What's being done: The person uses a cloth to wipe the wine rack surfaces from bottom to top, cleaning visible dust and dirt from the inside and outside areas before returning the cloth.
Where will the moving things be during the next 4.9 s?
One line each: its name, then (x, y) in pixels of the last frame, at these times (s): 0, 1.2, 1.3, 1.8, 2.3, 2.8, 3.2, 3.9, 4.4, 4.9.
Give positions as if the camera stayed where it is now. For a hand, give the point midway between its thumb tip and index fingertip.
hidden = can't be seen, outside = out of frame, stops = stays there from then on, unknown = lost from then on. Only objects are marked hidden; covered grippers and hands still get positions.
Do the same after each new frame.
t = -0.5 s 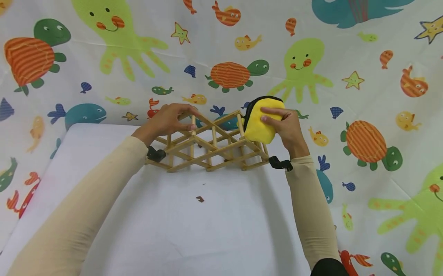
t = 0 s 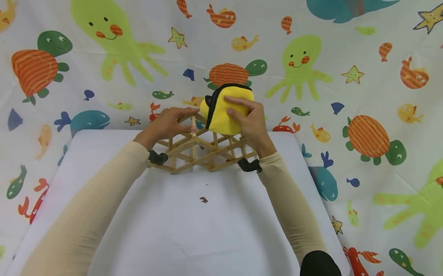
yellow cloth with black trim: (227, 110) (202, 128) (203, 128) (214, 116) (195, 142) (181, 143) (183, 144) (180, 143) (177, 144) (188, 151)
left hand: (193, 120) (193, 118) (194, 118) (194, 118) (174, 132) (162, 161) stops
right hand: (222, 105) (192, 128) (194, 124) (207, 115) (187, 146) (170, 141) (172, 140) (175, 138) (178, 138) (178, 146)

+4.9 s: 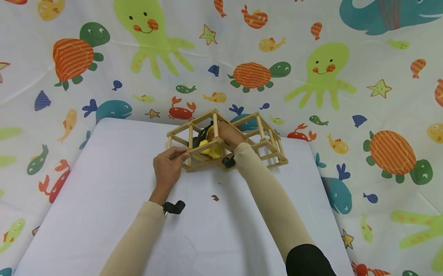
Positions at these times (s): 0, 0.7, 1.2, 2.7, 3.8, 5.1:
yellow cloth with black trim: (209, 143) (228, 127) (198, 102) (170, 132) (202, 115) hidden
left hand: (184, 151) (184, 151) (163, 156) (164, 160) (165, 161) unknown
right hand: (200, 139) (221, 122) (193, 99) (168, 131) (200, 115) unknown

